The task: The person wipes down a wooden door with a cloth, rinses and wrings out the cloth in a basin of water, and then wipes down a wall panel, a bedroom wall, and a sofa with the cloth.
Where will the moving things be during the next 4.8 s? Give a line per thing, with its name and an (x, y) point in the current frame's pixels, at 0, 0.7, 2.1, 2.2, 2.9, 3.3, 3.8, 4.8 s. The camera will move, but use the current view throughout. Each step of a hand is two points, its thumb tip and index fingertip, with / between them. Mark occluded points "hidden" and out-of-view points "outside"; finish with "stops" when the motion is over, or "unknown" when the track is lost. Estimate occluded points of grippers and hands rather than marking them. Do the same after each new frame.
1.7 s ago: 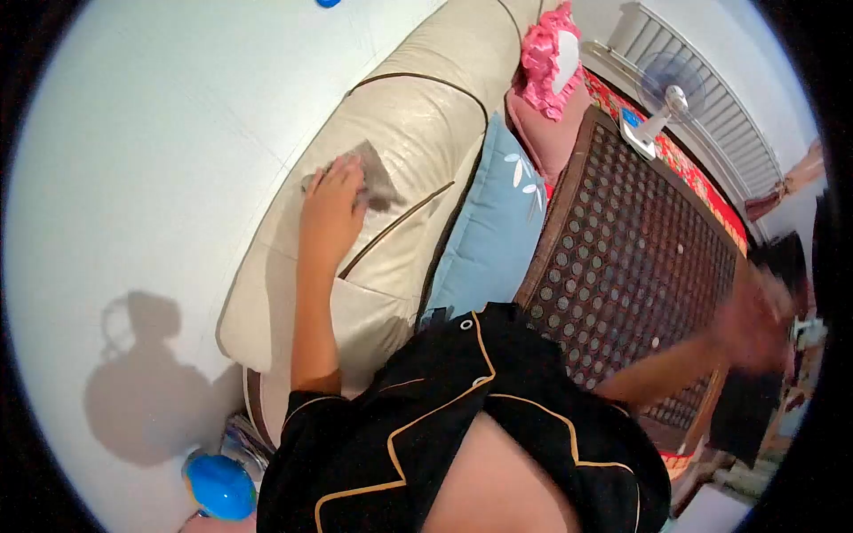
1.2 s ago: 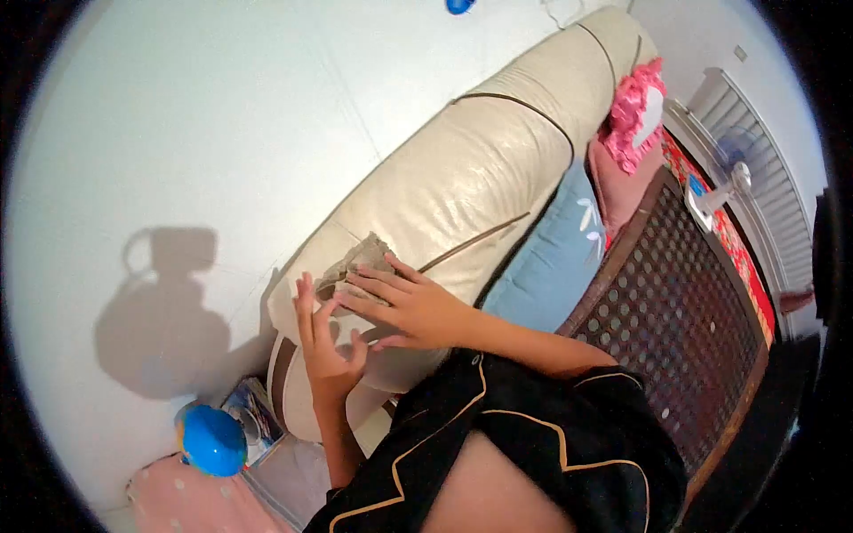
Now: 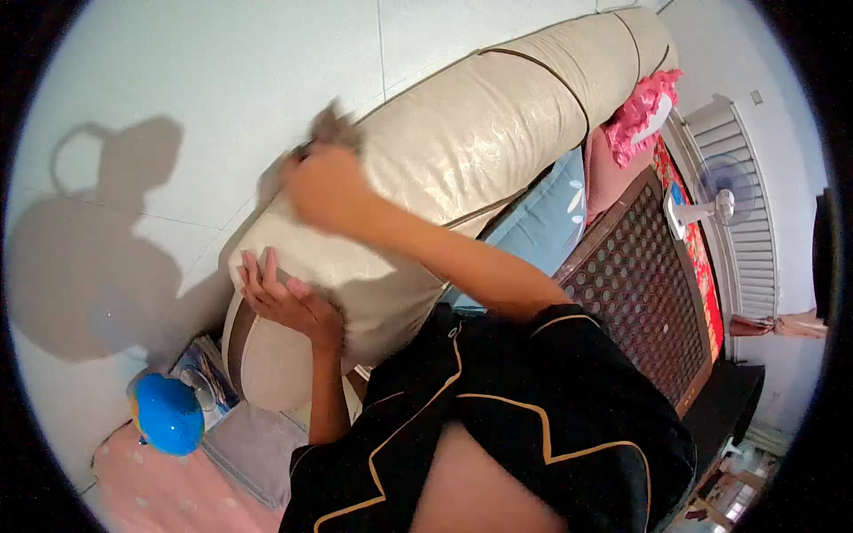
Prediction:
gray-brown cleaning cloth: (329, 136) (584, 8) hidden hidden hidden hidden hidden hidden
left hand: (295, 278)/(269, 249) (287, 283)/(268, 253) (280, 299)/(294, 292) (280, 294)/(293, 289) (289, 283)/(289, 283) (287, 280)/(280, 271) (287, 284)/(284, 277) (284, 287)/(274, 270)
right hand: (304, 190)/(305, 178) outside unknown

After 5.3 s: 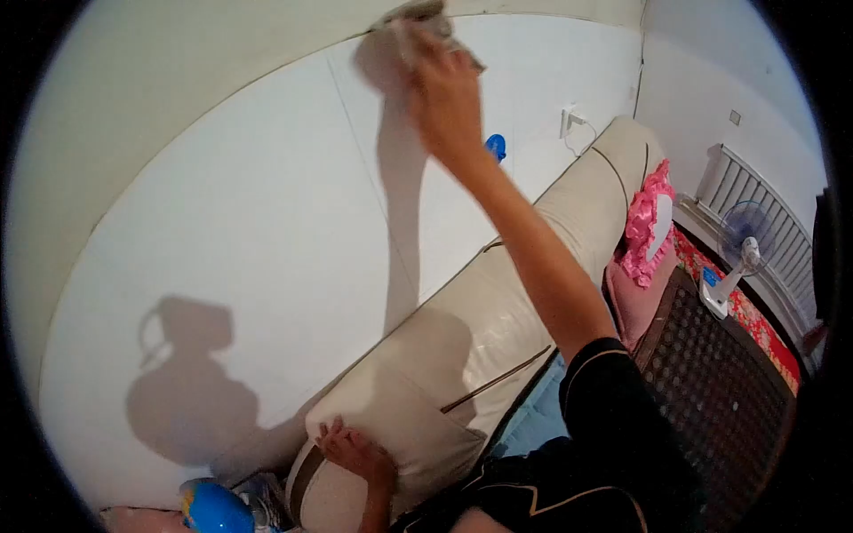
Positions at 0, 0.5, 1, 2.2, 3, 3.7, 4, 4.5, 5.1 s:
gray-brown cleaning cloth: (429, 37) (393, 57) (392, 56) (498, 113) (294, 179) (598, 380) (609, 370) (509, 146) (533, 52)
left hand: (350, 435)/(352, 433) (353, 431)/(349, 428) (351, 430)/(350, 430) (348, 438)/(346, 431) (349, 437)/(342, 427) (572, 378)/(564, 367) (597, 360)/(585, 355) (492, 334)/(477, 308) (481, 340)/(469, 314)
right hand: (423, 69)/(418, 33) (419, 79)/(407, 40) (404, 90)/(386, 51) (562, 100)/(511, 79) (296, 242)/(263, 195) (620, 370)/(617, 345) (621, 393)/(630, 356) (515, 153)/(505, 129) (538, 55)/(545, 49)

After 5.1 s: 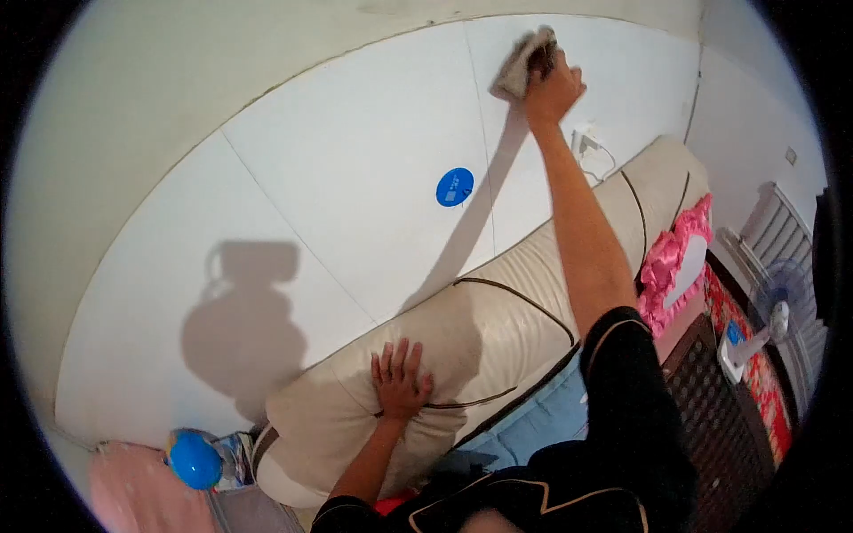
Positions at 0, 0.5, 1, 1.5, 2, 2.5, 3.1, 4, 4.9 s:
gray-brown cleaning cloth: (528, 63) (535, 379) (524, 333) (543, 282) (693, 243) (631, 166) (600, 198) (546, 214) (562, 209)
left hand: (428, 372)/(419, 346) (477, 382)/(470, 342) (525, 298)/(526, 288) (528, 256)/(533, 253) (568, 322)/(571, 278) (554, 324)/(555, 290) (553, 326)/(558, 292) (553, 326)/(560, 289) (558, 323)/(565, 286)
right hand: (534, 67)/(543, 59) (556, 352)/(571, 340) (541, 309)/(550, 296) (521, 304)/(543, 270) (692, 243)/(695, 236) (619, 166)/(621, 166) (600, 205)/(599, 209) (545, 224)/(537, 226) (569, 221)/(570, 204)

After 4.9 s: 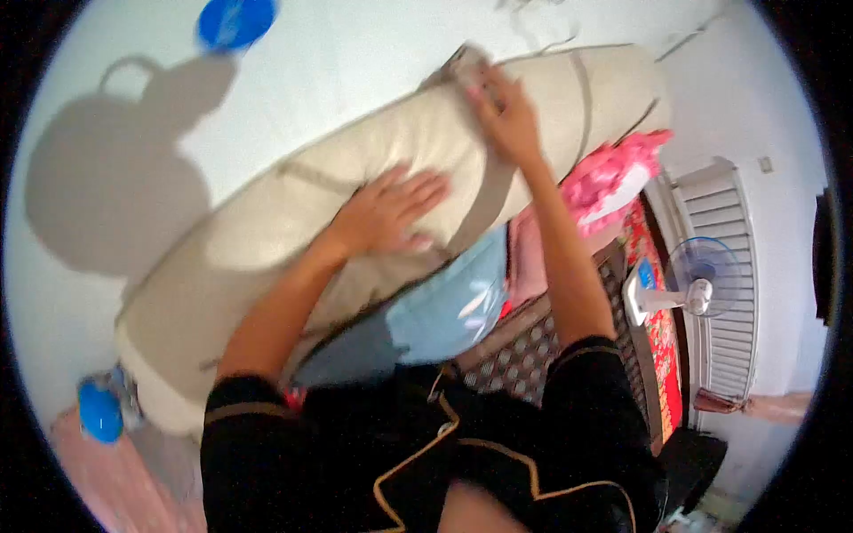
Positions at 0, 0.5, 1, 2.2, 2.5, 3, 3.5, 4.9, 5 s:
gray-brown cleaning cloth: (469, 72) (251, 185) (192, 245) (352, 251) (320, 298) (561, 161) (366, 180) hidden hidden
left hand: (430, 240)/(447, 189) (254, 381)/(250, 368) (130, 360)/(117, 341) (132, 356)/(120, 337) (132, 355)/(120, 336) (130, 358)/(118, 342) stops
right hand: (476, 92)/(485, 68) (240, 223)/(250, 209) (216, 292)/(194, 280) (347, 301)/(338, 269) (336, 330)/(303, 319) (531, 162)/(547, 141) (377, 202)/(375, 168) unknown

